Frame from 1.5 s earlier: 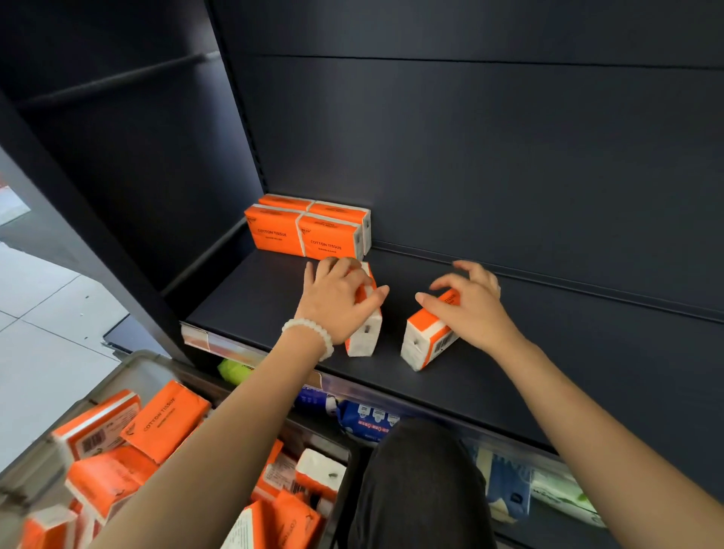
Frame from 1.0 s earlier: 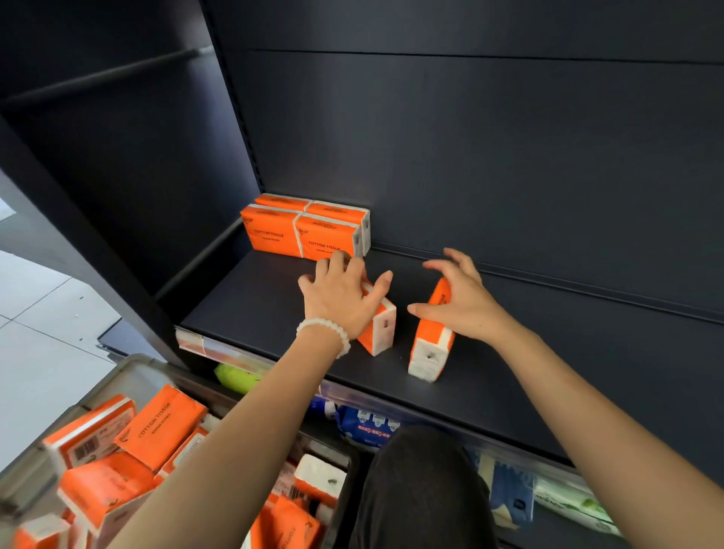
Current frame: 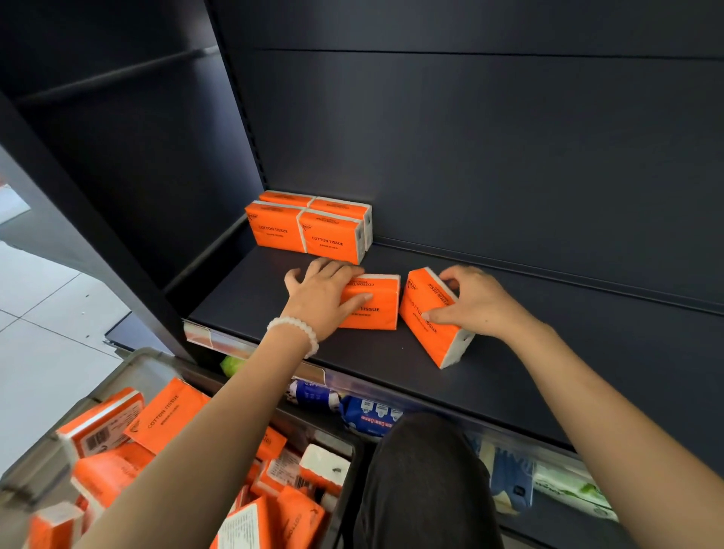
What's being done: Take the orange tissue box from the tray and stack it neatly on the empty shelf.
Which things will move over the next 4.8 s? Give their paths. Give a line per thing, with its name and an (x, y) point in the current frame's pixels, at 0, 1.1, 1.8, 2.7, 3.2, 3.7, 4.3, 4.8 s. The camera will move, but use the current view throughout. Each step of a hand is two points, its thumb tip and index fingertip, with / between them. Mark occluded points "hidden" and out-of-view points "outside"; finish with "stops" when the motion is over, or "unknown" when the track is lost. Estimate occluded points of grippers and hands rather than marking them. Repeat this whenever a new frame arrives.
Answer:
orange tissue pack: (366, 302) (273, 244) (274, 240) (264, 240) stops
orange tissue pack: (436, 318) (333, 252) (318, 250) stops
orange tissue pack: (110, 475) (110, 475) (110, 475) (110, 475) (110, 475) (121, 467) (137, 488) (199, 408)
orange tissue pack: hidden hidden hidden (205, 490) (216, 448) (222, 434) (220, 440) (264, 372)
left hand: (367, 290)/(361, 266) (263, 236)/(267, 216) (271, 246)/(268, 212) (121, 548)/(115, 514) (99, 519)/(86, 480) (129, 490)/(120, 443) (147, 495)/(146, 465) (194, 398)/(188, 364)
right hand: (422, 312)/(436, 272) (324, 246)/(323, 215) (313, 253)/(310, 223) (222, 493)/(226, 448) (210, 456)/(220, 422) (219, 434)/(228, 403) (217, 434)/(227, 395) (277, 366)/(281, 327)

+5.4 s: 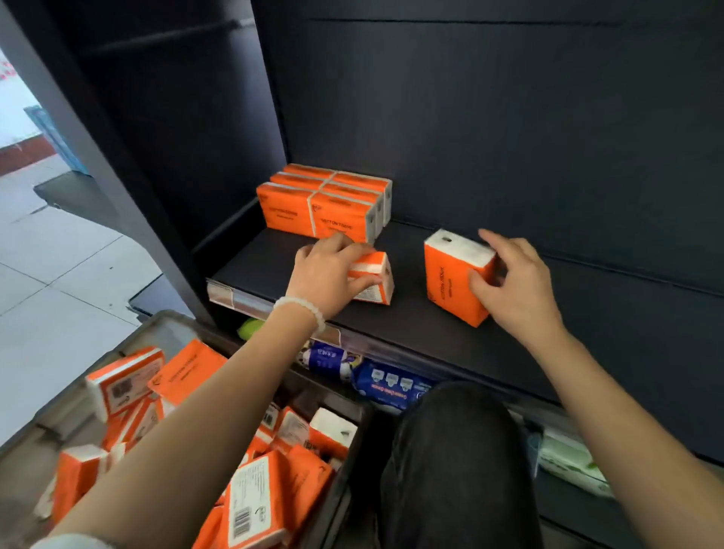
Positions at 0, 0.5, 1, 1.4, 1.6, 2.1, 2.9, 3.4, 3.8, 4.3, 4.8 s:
orange tissue pack: (368, 277) (358, 309) (357, 305) (373, 305) (377, 305) (406, 264) (330, 279) (315, 268) (305, 266) (281, 226) (287, 226)
orange tissue pack: (458, 277) (489, 286) (516, 297) (530, 319) (529, 319) (510, 312) (432, 292) (381, 258) (371, 251) (339, 231) (329, 235)
left hand: (378, 278)/(369, 249) (364, 318)/(363, 292) (370, 312)/(362, 266) (392, 322)/(377, 262) (400, 320)/(384, 266) (395, 254)/(381, 230) (336, 273)/(342, 224) (323, 265)/(315, 231) (312, 262)/(307, 235) (272, 223)/(286, 199) (278, 227)/(288, 200)
right hand: (473, 274)/(478, 232) (511, 306)/(525, 260) (541, 335)/(577, 255) (543, 330)/(560, 286) (541, 327)/(558, 286) (523, 321)/(536, 285) (434, 291)/(442, 256) (379, 253)/(385, 225) (368, 246)/(370, 220) (334, 229)/(339, 202) (334, 235)/(337, 213)

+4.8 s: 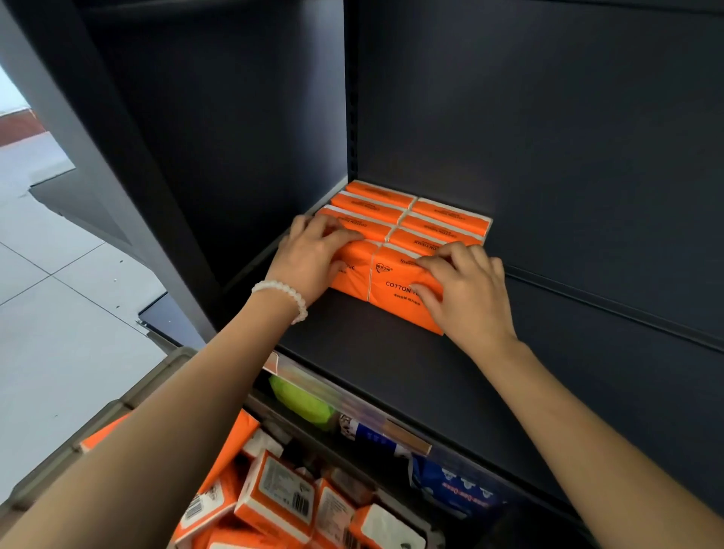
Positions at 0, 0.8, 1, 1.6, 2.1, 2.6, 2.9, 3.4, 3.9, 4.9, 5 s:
orange tissue pack: (350, 267) (335, 255) stops
orange tissue pack: hidden outside outside outside outside outside (156, 535) (511, 450) (529, 378) (495, 398) (500, 397)
orange tissue pack: hidden hidden hidden (248, 523) (254, 491) (236, 516) (301, 521) (686, 509) (672, 445) (664, 450) (664, 449)
left hand: (338, 267)/(355, 234) (266, 501)/(264, 441) outside outside (103, 545)/(93, 507) outside/(79, 516) outside/(153, 483) (493, 478)/(507, 386) (529, 395)/(521, 338) (504, 349)/(479, 325) (501, 343)/(468, 323)
right hand: (416, 291)/(424, 261) (357, 500)/(367, 454) outside/(314, 527) (236, 541)/(253, 490) (239, 522)/(255, 471) (216, 523)/(232, 481) (280, 524)/(297, 459) (694, 511)/(685, 416) (682, 422)/(675, 372) (666, 428)/(665, 378) (665, 428)/(662, 378)

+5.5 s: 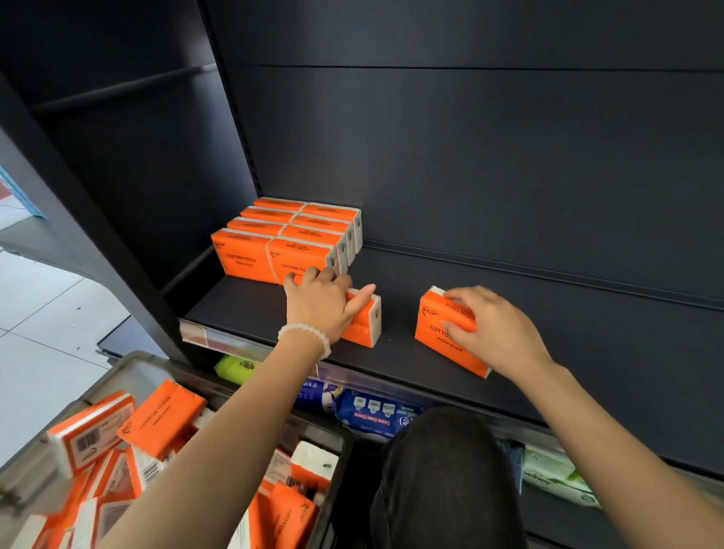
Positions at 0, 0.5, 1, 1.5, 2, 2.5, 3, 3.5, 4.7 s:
orange tissue pack: (359, 318) (346, 313) (252, 293) (245, 273) (240, 271) (229, 269) stops
orange tissue pack: (452, 332) (455, 332) (341, 306) (292, 281) stops
orange tissue pack: (92, 431) (92, 431) (92, 431) (92, 431) (92, 431) (92, 431) (92, 431) (99, 425) (175, 400)
orange tissue pack: (161, 418) (161, 418) (161, 418) (161, 418) (161, 418) (161, 418) (161, 418) (153, 422) (236, 404)
left hand: (372, 285)/(345, 290) (348, 312)/(350, 283) (243, 289)/(247, 259) (234, 265)/(241, 244) (239, 272)/(230, 243) (176, 410)/(166, 384) outside/(62, 538) (76, 460)/(61, 438) (158, 431)/(137, 404)
right hand: (443, 318)/(444, 287) (450, 329)/(455, 293) (331, 301)/(335, 264) (290, 284)/(291, 257) (287, 284)/(291, 261) (242, 404)/(246, 381) (189, 494)/(196, 460) (151, 459)/(139, 412) (207, 424)/(211, 384)

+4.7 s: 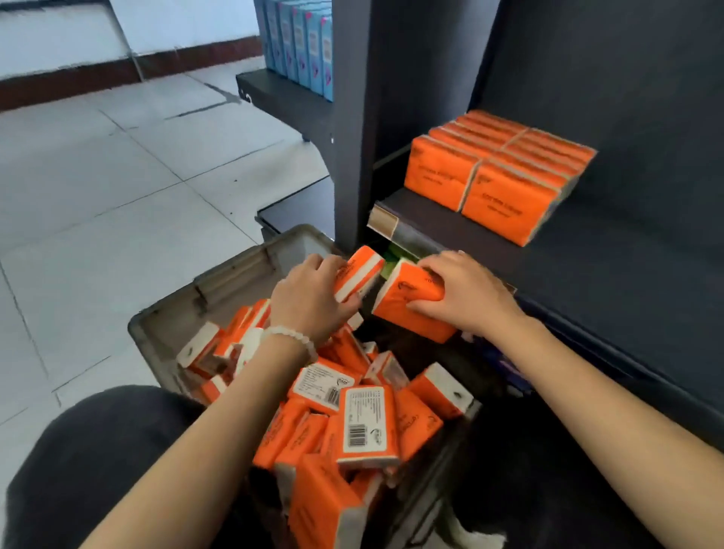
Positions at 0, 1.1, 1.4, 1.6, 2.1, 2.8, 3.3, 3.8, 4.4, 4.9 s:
orange tissue pack: (356, 275) (612, 274) (615, 273) (640, 277) (660, 277) (654, 282) (595, 231) (453, 191) (436, 192) (439, 187)
orange tissue pack: (414, 300) outside outside outside outside outside (695, 304) (534, 225) (485, 208) (484, 208)
left hand: (360, 291)/(345, 261) (679, 272)/(657, 240) (687, 276)/(654, 237) outside/(654, 236) outside/(650, 231) (688, 281)/(689, 242) (631, 219)/(637, 176) (461, 178)/(466, 146) (444, 179)/(449, 161) (448, 184)/(450, 151)
right hand: (405, 304)/(411, 270) outside outside outside outside outside (703, 292)/(713, 252) (530, 214)/(540, 177) (486, 214)/(502, 182) (489, 215)/(499, 190)

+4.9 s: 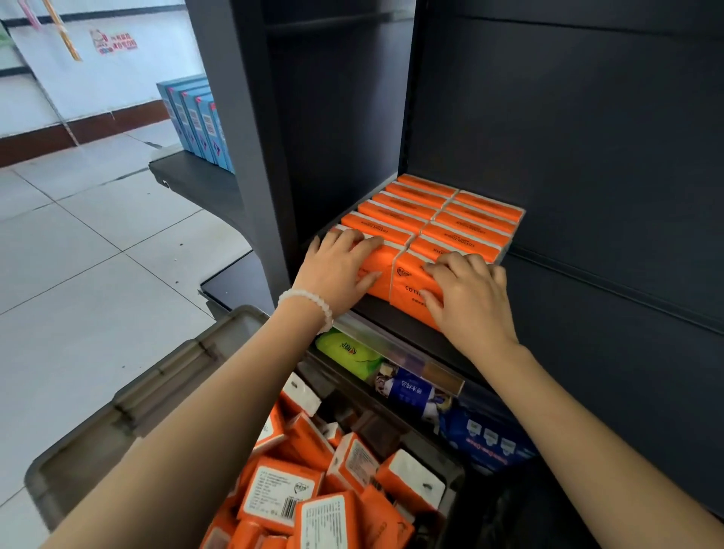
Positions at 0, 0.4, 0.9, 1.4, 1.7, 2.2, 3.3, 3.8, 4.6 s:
orange tissue pack: hidden hidden (180, 502) (192, 476) (201, 464) (233, 489) (603, 367) (612, 379) (644, 376)
orange tissue pack: (326, 524) (326, 524) (326, 524) (331, 545) outside (337, 547) (703, 403) (710, 402) outside
left hand: (379, 269)/(377, 233) (345, 376)/(345, 337) (209, 520)/(197, 492) (211, 484)/(185, 463) (219, 467)/(200, 444) (239, 496)/(226, 456) (602, 355)/(585, 324) (629, 371)/(607, 326) (655, 372)/(629, 316)
right hand: (425, 297)/(431, 271) (391, 385)/(396, 360) (319, 495)/(324, 451) (307, 540)/(319, 483) (302, 539)/(317, 480) (321, 542)/(324, 497) outside outside outside

